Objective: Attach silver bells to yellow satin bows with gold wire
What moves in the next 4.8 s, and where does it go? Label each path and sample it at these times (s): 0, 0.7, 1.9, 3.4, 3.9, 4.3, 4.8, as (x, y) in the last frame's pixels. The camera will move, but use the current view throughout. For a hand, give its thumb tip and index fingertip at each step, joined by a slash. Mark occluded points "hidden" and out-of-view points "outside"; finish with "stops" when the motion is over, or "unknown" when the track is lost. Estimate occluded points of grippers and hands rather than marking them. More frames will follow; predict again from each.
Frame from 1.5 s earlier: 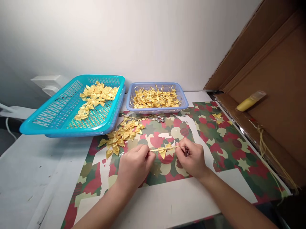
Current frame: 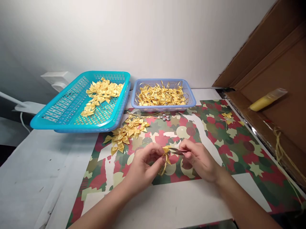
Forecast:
yellow satin bow with bell and gold loop: (166, 156) (165, 155) (160, 150) (167, 157) (167, 156) stops
pink thread snips: (179, 151) (179, 153) (183, 145) (180, 155) stops
left hand: (164, 156)/(164, 157) (162, 160)/(169, 165) (164, 150)/(157, 152) (171, 162)/(169, 150) (169, 160)/(168, 150) stops
right hand: (186, 152)/(186, 157) (179, 153)/(186, 160) (184, 143)/(189, 151) (179, 160)/(185, 158) (177, 159)/(185, 159) stops

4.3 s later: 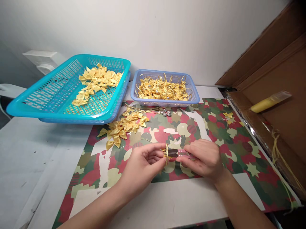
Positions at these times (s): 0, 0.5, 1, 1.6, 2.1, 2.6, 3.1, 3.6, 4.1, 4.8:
yellow satin bow with bell and gold loop: (167, 153) (166, 153) (168, 149) (177, 146) (171, 146) (170, 148) hidden hidden hidden hidden
pink thread snips: (180, 153) (180, 153) (203, 140) (201, 148) (200, 144) (192, 142) (204, 129) (201, 126) (190, 129) (194, 131)
left hand: (170, 158)/(168, 147) (168, 157)/(167, 147) (171, 154)/(163, 154) (170, 156)/(171, 139) (162, 150)/(170, 152) (168, 148)/(164, 152) (183, 89)/(179, 86) (165, 130)/(166, 127) (145, 139)/(147, 140) (134, 134)/(136, 137)
right hand: (178, 157)/(186, 158) (179, 156)/(187, 158) (187, 137)/(198, 149) (180, 147)/(178, 147) (179, 147)/(181, 142) (175, 144)/(174, 146) (193, 125)/(185, 122) (192, 126)/(191, 122) (191, 130)/(188, 126) (148, 142)/(152, 147)

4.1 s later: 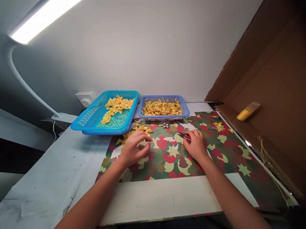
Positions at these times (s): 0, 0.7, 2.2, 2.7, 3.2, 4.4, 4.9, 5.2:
needle with thin gold thread: hidden (147, 138) (157, 144) (159, 148) (157, 150) stops
left hand: (149, 142)/(151, 143) (142, 139)/(143, 141) (153, 138)/(155, 140) (161, 151)/(163, 152) (159, 155)/(159, 155) (155, 149)/(154, 155) (157, 155)/(154, 160) (157, 155)/(153, 159)
right hand: (186, 138)/(184, 135) (152, 148)/(155, 151) (157, 148)/(159, 154) (159, 147)/(161, 150) (156, 149)/(157, 151) (161, 149)/(163, 153) stops

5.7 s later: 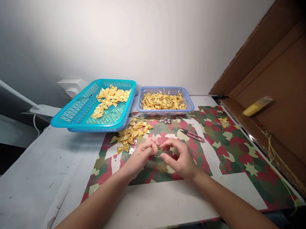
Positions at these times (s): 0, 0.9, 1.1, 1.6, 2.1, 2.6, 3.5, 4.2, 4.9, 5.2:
left hand: (157, 151)/(154, 156) (157, 153)/(153, 159) (156, 154)/(152, 158) (158, 155)/(153, 160) (157, 151)/(152, 158) (157, 154)/(153, 159) (154, 143)/(153, 154) (152, 142)/(152, 152) (154, 143)/(152, 154) (156, 144)/(152, 156)
right hand: (162, 154)/(162, 151) (164, 150)/(164, 156) (164, 151)/(165, 157) (162, 150)/(164, 155) (164, 151)/(159, 153) (160, 153)/(161, 156) (164, 152)/(167, 157) (163, 156)/(167, 160) (165, 163)/(164, 151) (158, 155)/(156, 160)

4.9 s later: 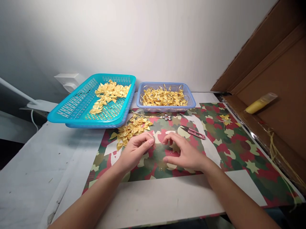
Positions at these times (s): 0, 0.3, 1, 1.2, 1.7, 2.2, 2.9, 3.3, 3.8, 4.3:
pink thread snips: (194, 132) (194, 132) (194, 132) (194, 132) (190, 132) (163, 146) (159, 147) (161, 147) (184, 127) (190, 130)
needle with thin gold thread: (157, 142) (156, 144) (145, 134) (152, 138) (148, 137) (147, 141) (149, 142) (148, 141) (141, 134) (131, 131)
left hand: (154, 140)/(152, 151) (156, 141)/(152, 153) (141, 131)/(139, 144) (148, 138)/(145, 150) (144, 133)/(141, 146) (143, 132)/(141, 143) (147, 135)/(146, 146) (144, 134)/(144, 145) (138, 131)/(138, 142) (130, 128)/(130, 137)
right hand: (165, 160)/(164, 148) (158, 152)/(156, 156) (179, 142)/(176, 151) (178, 137)/(173, 140) (189, 133)/(193, 135) (167, 149)/(170, 151) (163, 148)/(166, 151) (165, 147)/(168, 150) (182, 131)/(182, 126) (134, 169)/(139, 142)

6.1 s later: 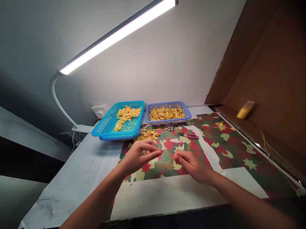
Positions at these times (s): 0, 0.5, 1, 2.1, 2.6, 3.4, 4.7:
needle with thin gold thread: (166, 153) (162, 154) (160, 155) (173, 139) hidden hidden hidden
plain yellow satin bow: hidden hidden hidden (140, 144) (168, 144) (167, 148) (169, 149)
left hand: (162, 153)/(162, 159) (162, 155)/(159, 161) (161, 155)/(160, 161) (139, 143)/(139, 146) (167, 139)/(167, 145) (165, 147)/(168, 149) (170, 147)/(170, 145)
right hand: (174, 155)/(181, 166) (170, 158)/(166, 150) (162, 155)/(160, 157) (174, 138)/(172, 139) (172, 142)/(170, 144) (173, 145)/(171, 147) (174, 149)/(172, 151)

